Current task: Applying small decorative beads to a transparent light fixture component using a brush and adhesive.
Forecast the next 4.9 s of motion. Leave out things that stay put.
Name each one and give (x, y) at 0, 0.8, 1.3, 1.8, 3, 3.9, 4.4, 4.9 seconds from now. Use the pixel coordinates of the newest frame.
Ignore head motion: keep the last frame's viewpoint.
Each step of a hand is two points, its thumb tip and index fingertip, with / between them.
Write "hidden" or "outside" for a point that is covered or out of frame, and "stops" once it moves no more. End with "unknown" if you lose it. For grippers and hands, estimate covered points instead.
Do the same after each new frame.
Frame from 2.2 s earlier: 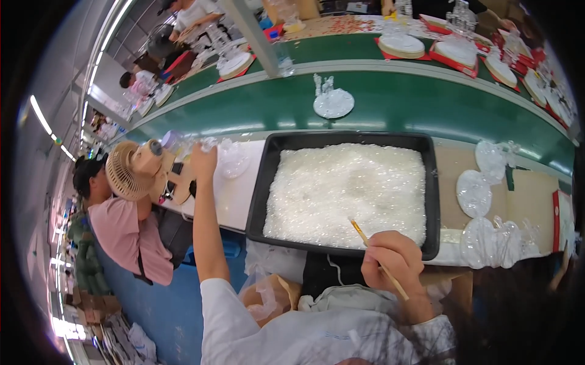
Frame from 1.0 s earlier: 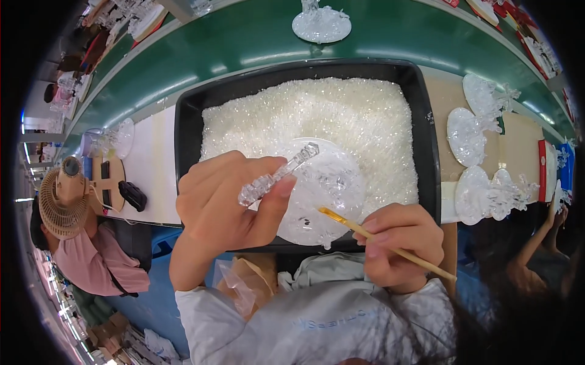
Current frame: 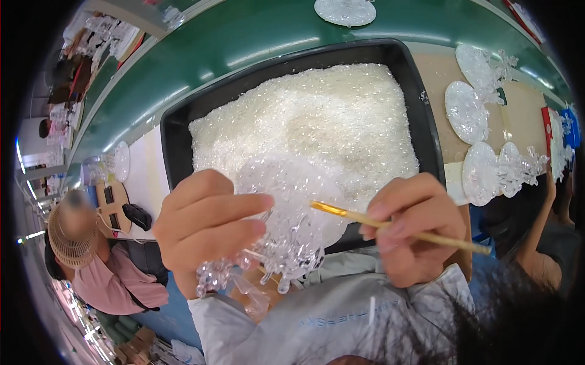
thin wooden brush with gold ferrule: (398, 228) (375, 242) (369, 255) (386, 242) (398, 154) (426, 190) (406, 224) (366, 245)
clear ornament on round white base: (282, 219) (284, 223) (285, 222) (284, 228) (285, 233) (270, 210) (260, 194) (259, 194)
left hand: (262, 247)/(255, 218) (267, 247)/(269, 239) (272, 251)/(267, 238) (277, 254)/(275, 246) (272, 259)/(277, 253) (249, 245)/(230, 210) (213, 162)/(209, 164) (212, 174)/(210, 166)
right hand: (366, 243)/(394, 230) (347, 246)/(365, 239) (338, 272)/(359, 250) (368, 272)/(383, 266) (347, 197)/(354, 182) (447, 255)/(419, 214) (394, 231)/(412, 213) (347, 248)/(358, 246)

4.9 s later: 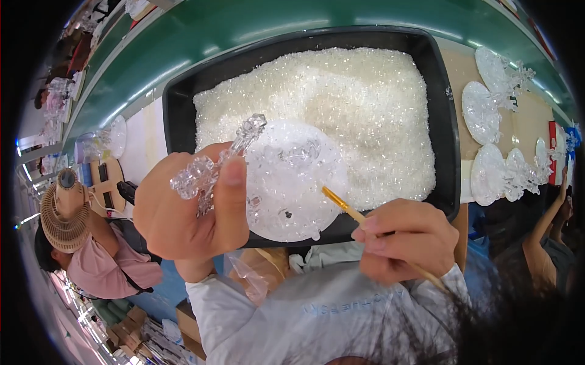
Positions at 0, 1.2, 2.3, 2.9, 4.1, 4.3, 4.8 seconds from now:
thin wooden brush with gold ferrule: (384, 239) (382, 258) (393, 240) (413, 239) (313, 270) stops
clear ornament on round white base: (279, 179) (271, 177) (271, 178) (278, 172) (275, 158) (277, 155) (280, 157)
left hand: (227, 154)/(224, 144) (214, 157)/(208, 152) (210, 162)/(204, 158) (219, 145)/(207, 139) (203, 127)/(190, 103) (209, 123)/(194, 101) (207, 121)/(196, 99)
right hand: (363, 240)/(379, 241) (349, 267)/(372, 258) (374, 231)/(390, 240) (396, 248)/(416, 249) (307, 267)/(308, 273) (304, 264)/(307, 269) (301, 268)/(305, 274)

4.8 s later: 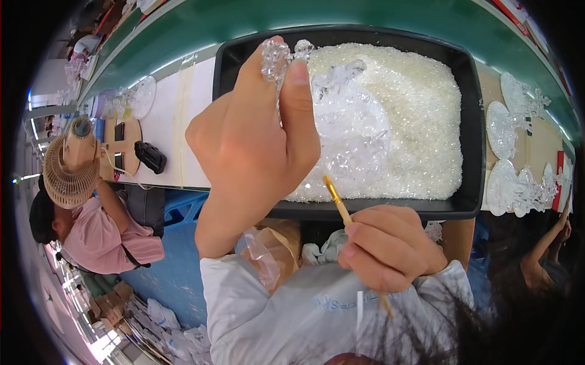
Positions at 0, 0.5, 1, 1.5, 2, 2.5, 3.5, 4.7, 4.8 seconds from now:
thin wooden brush with gold ferrule: (357, 243) (374, 246) (399, 236) (399, 236) (444, 216) (463, 206) (435, 224) (440, 233) (444, 231)
clear ornament on round white base: (340, 126) (333, 102) outside outside stops
clear ornament on round white base: (139, 99) (139, 99) (139, 99) (142, 98) (158, 47) (377, 127) (369, 148) (360, 153) (361, 152)
left hand: (294, 68)/(279, 48) (291, 41)/(275, 43) outside (121, 98)/(111, 103) (132, 47)/(128, 50) (347, 92)/(350, 67) (350, 145)/(362, 111) (332, 146)/(358, 114) (331, 141)/(359, 109)
right hand: (345, 241)/(352, 245) (353, 261)/(369, 261) (379, 229)/(386, 233) (386, 223)/(390, 222) (429, 211)/(439, 210) (447, 200)/(459, 199) (416, 220)/(424, 217) (411, 244)/(431, 229) (417, 250)/(435, 229)

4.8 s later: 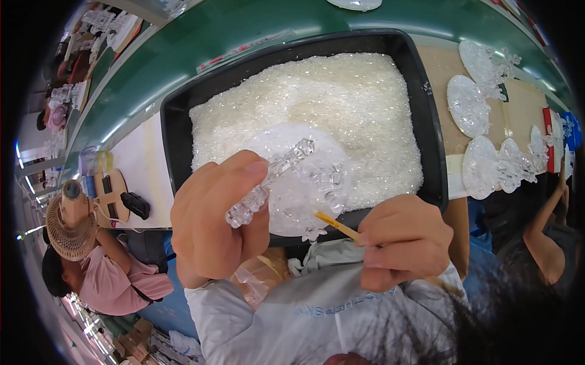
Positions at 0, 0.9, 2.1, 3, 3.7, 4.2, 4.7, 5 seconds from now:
thin wooden brush with gold ferrule: (382, 250) (355, 255) (372, 248) (369, 244) (373, 246) (369, 247) (414, 201) (415, 199)
clear ornament on round white base: (292, 180) (295, 182) (290, 184) (290, 186) (287, 183) (285, 179) (276, 181) (275, 185)
left hand: (250, 183)/(246, 161) (256, 180)/(253, 164) (247, 188)/(241, 167) (245, 191)/(230, 160) (240, 192)/(222, 163) (236, 186)/(224, 166) (227, 168)/(216, 149) (221, 174)/(210, 152)
right hand: (353, 272)/(370, 249) (326, 251)/(331, 240) (349, 249)/(359, 238) (344, 231)/(355, 222) (344, 235)/(361, 225) (343, 239)/(361, 228) (392, 197)/(409, 188) (389, 193)/(402, 187)

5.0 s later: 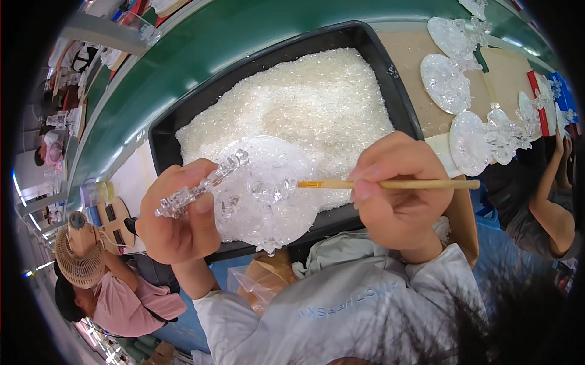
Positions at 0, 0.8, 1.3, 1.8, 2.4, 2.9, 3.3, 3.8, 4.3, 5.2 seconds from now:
thin wooden brush with gold ferrule: (388, 184) (357, 232) (354, 241) (354, 242) (356, 240) (351, 239) (357, 241) (359, 241) (354, 242) (360, 243)
left hand: (200, 188)/(188, 169) (216, 190)/(201, 177) (216, 194)/(198, 181) (214, 195)/(194, 181) (209, 194)/(190, 180) (202, 192)/(185, 180) (206, 193)/(189, 182) (204, 191)/(186, 178) (206, 191)/(188, 178) (211, 191)/(188, 182)
right hand: (361, 182)/(370, 174) (322, 212)/(334, 213) (316, 229)/(332, 229) (317, 241)/(333, 231) (322, 238)/(336, 223) (318, 232)/(333, 220) (319, 235)/(334, 219) (326, 232)/(344, 228) (320, 238)/(341, 231) (332, 244)/(358, 239)

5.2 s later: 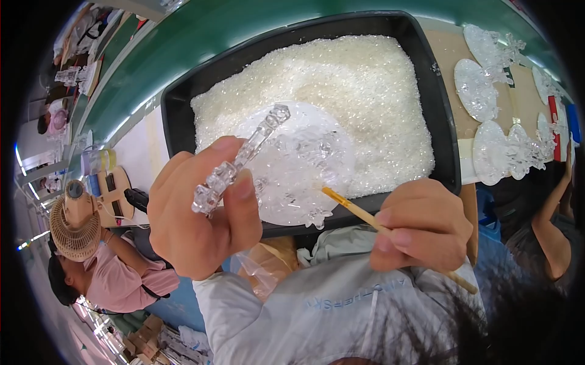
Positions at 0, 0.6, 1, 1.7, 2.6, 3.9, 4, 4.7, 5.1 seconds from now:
thin wooden brush with gold ferrule: (398, 238) (396, 244) (402, 242) (403, 239) (383, 238) (386, 240) (397, 246) (401, 242) (406, 241)
clear ornament on round white base: (287, 164) (286, 163) (277, 160) (276, 160) (287, 166) (280, 165) (282, 164) (274, 160) (273, 159)
left hand: (235, 164)/(211, 151) (219, 167)/(190, 147) (198, 156)/(180, 130) (183, 154)/(164, 131) (217, 166)/(203, 150) (202, 173)/(184, 144) (199, 167)/(175, 140) (186, 167)/(162, 140) (183, 163)/(158, 137)
right hand: (364, 236)/(401, 234) (364, 249)/(396, 239) (368, 250)/(408, 237) (373, 229)/(408, 230) (356, 222)/(387, 235) (357, 242)/(387, 236) (367, 246)/(394, 237) (372, 240)/(402, 232) (369, 236)/(413, 238)

